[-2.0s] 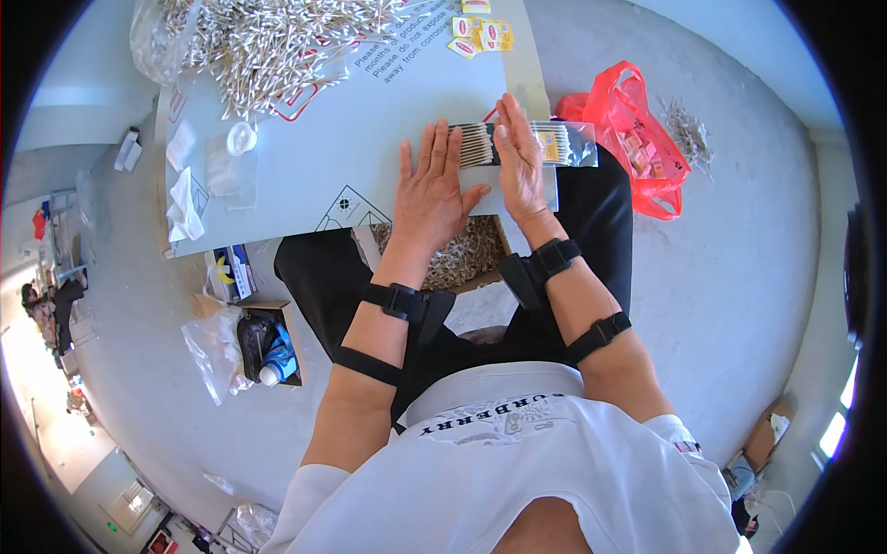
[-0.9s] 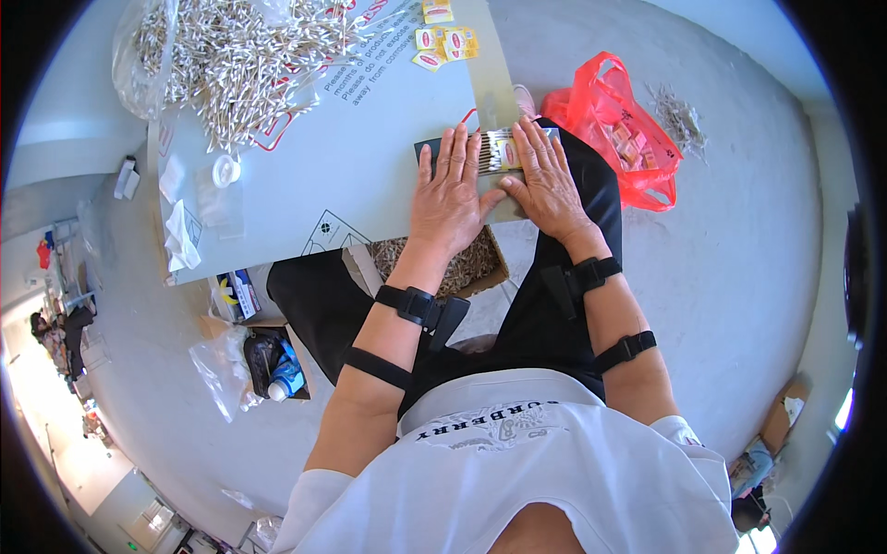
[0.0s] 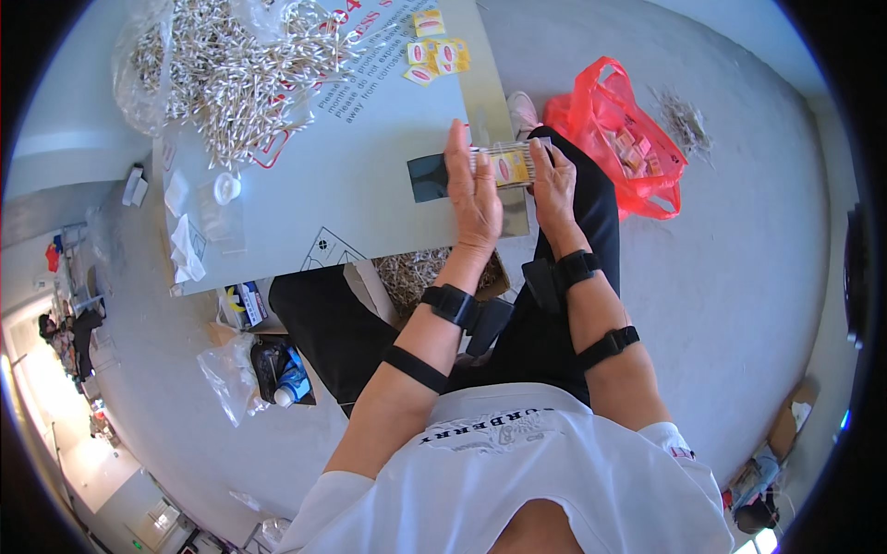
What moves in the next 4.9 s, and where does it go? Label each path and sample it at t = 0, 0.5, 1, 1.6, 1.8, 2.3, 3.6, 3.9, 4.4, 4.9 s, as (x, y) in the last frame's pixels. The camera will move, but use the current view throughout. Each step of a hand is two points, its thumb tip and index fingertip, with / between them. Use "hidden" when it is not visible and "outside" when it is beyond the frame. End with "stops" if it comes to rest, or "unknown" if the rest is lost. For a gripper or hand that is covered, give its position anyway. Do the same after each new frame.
bunch of cotton swabs: hidden hidden hidden (370, 159) (372, 164) (380, 177) (393, 178) stops
left hand: (487, 154)/(459, 122) (405, 144)/(380, 123) (342, 143)/(314, 123) (333, 199)/(308, 176) (333, 196)/(308, 178) (342, 186)/(332, 169) (349, 155)/(336, 138) (330, 125)/(320, 108) (335, 112)/(332, 104) (350, 140)/(339, 126)
right hand: (533, 140)/(522, 149) (568, 141)/(570, 133) (422, 176)/(416, 156) (398, 162)/(360, 124) (392, 160)/(375, 136) (404, 181)/(403, 161) (402, 186)/(403, 160) (402, 187)/(404, 163) (401, 186)/(403, 162) (400, 173)/(407, 152)

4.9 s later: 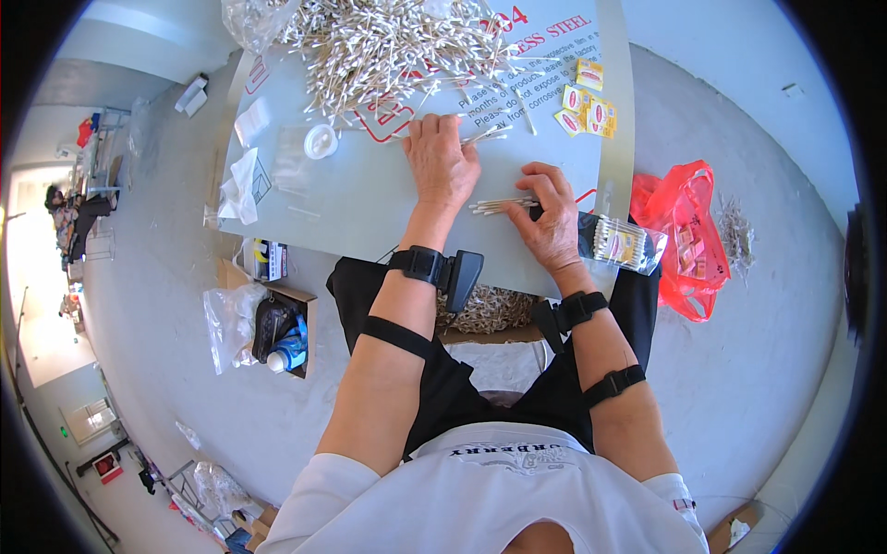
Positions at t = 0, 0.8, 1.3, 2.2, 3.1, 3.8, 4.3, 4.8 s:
bunch of cotton swabs: (502, 206) (505, 206) (505, 206) (502, 206) (529, 206) (546, 218) (552, 217) (560, 223)
left hand: (465, 147)/(462, 129) (479, 167)/(479, 157) (404, 158)/(402, 125) (479, 161)/(476, 154) (500, 178)/(485, 145) (546, 218)/(512, 164) (554, 251)/(537, 185) (530, 192)/(526, 161)
right hand: (510, 204)/(525, 187) (532, 129)/(539, 130) (498, 145)/(497, 130) (508, 201)/(513, 191) (574, 183)/(565, 161) (599, 192)/(585, 168) (595, 199)/(580, 175) (607, 196)/(594, 175)

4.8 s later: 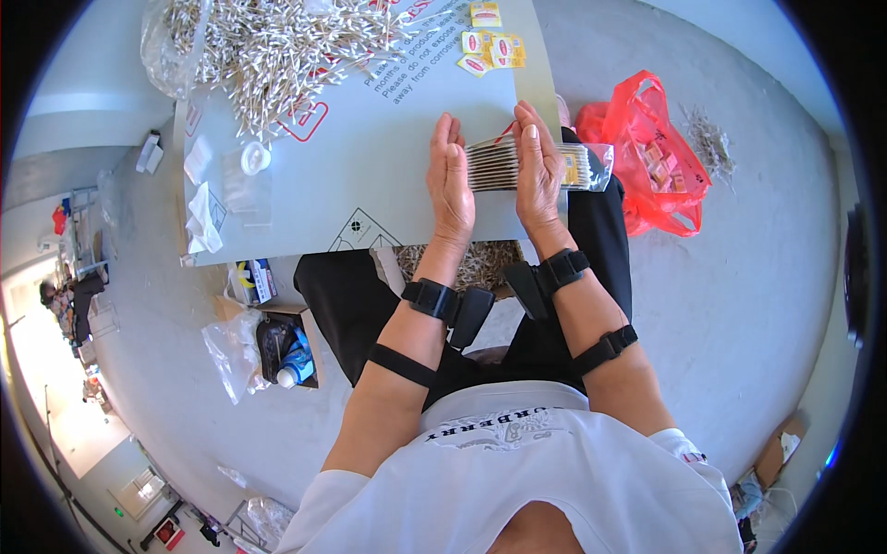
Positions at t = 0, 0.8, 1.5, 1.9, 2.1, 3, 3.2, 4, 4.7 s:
clear swab packet with yellow label: (577, 166) (557, 168) (555, 167) (557, 167) (559, 166) stops
bunch of cotton swabs: (491, 165) (500, 166) (518, 163) (530, 166) hidden hidden hidden hidden hidden
left hand: (448, 143)/(444, 117) (508, 203)/(485, 144) (535, 188)/(511, 134) (526, 151)/(502, 114) (541, 148)/(520, 117) (370, 86)/(350, 73) (383, 122)/(359, 96) (369, 137)/(350, 114) (411, 142)/(402, 113)
right hand: (532, 124)/(516, 109) (544, 171)/(549, 132) (572, 160)/(574, 130) (587, 142)/(562, 143) (587, 146)/(562, 146) (441, 150)/(443, 117) (419, 119)/(423, 72) (442, 129)/(437, 104) (467, 114)/(464, 104)

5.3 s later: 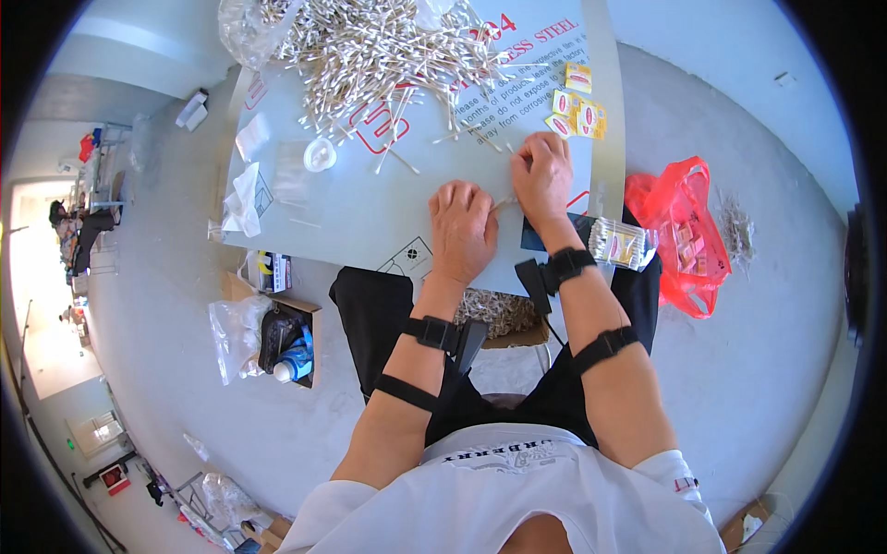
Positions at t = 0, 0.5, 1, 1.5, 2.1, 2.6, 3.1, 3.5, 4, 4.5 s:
bunch of cotton swabs: (496, 205) (486, 222) (486, 221) (483, 222) (483, 222) (491, 220) (488, 206) (491, 204) (491, 200) (510, 194)
left hand: (490, 216)/(488, 205) (460, 130)/(438, 121) (457, 159)/(457, 152) (439, 171)/(444, 151) (454, 171)/(449, 144) (462, 174)/(466, 148) (409, 149)/(389, 146) (438, 163)/(437, 156) (451, 129)/(452, 127) (513, 208)/(497, 167)
right hand: (519, 157)/(523, 156) (499, 201)/(510, 199) (498, 197)/(512, 186) (494, 199)/(497, 189) (498, 208)/(502, 196) (523, 189)/(519, 167) (511, 180)/(515, 176) (512, 183)/(517, 179) (527, 173)/(525, 165) (539, 164)/(531, 152)

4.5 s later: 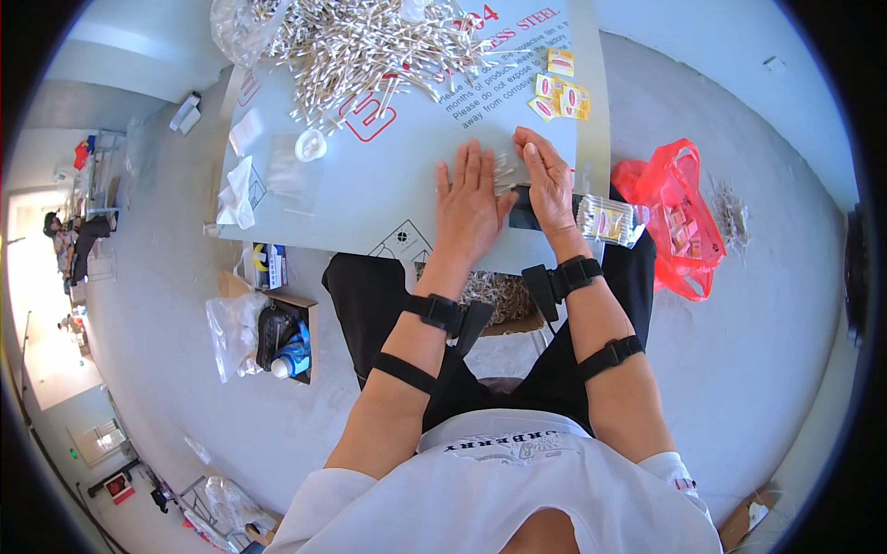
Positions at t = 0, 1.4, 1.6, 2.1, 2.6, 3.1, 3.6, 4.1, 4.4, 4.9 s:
bunch of cotton swabs: (500, 177) (506, 199) (507, 196) (508, 199) (508, 198) (522, 197) stops
left hand: (504, 191)/(487, 151) (529, 259)/(525, 198) (522, 272)/(529, 213) (506, 231)/(510, 213) (502, 236)/(509, 223) (509, 196)/(497, 160) (499, 199)/(500, 171) (502, 222)/(507, 211) (500, 223)/(504, 207) (527, 218)/(505, 165)
right hand: (528, 147)/(519, 136) (571, 192)/(556, 171) (573, 196)/(558, 177) (562, 205)/(554, 188) (565, 204)/(554, 189) (570, 178)/(558, 160) (569, 170)/(554, 150) (563, 169)/(550, 152) (561, 169)/(550, 152) (572, 168)/(552, 152)

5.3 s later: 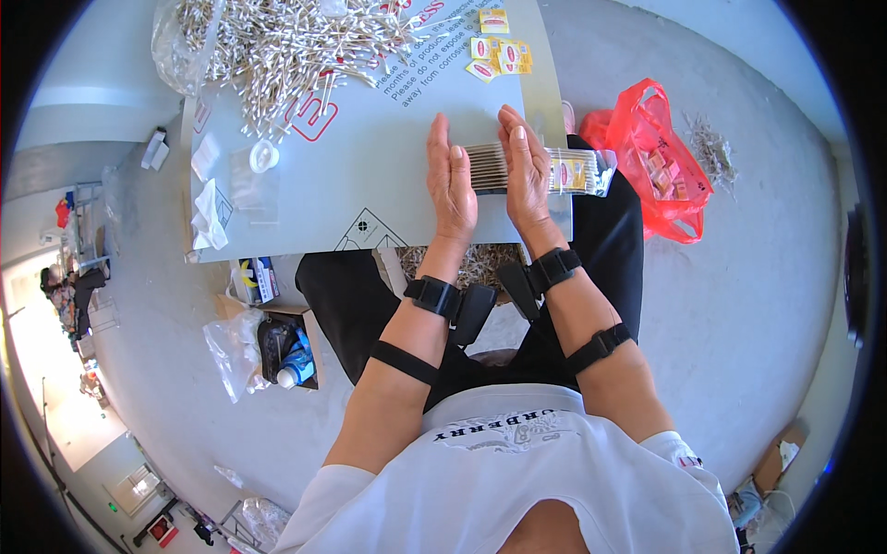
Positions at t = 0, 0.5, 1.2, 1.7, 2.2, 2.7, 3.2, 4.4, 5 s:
clear swab packet with yellow label: (575, 172) (575, 172) (563, 171) (564, 171) (564, 172) (569, 171) (580, 171) (600, 169) (602, 170)
bunch of cotton swabs: (485, 166) (492, 169) (510, 169) (523, 168) (521, 170) (530, 169) hidden hidden hidden
left hand: (460, 145)/(444, 115) (505, 195)/(480, 142) unknown
right hand: (518, 125)/(503, 109) (509, 187)/(501, 150) (568, 171)/(573, 137) (564, 171)/(570, 139) (604, 161)/(591, 150) (591, 152)/(575, 142) (590, 154)/(579, 142) (572, 164)/(582, 148) (581, 162)/(588, 148)

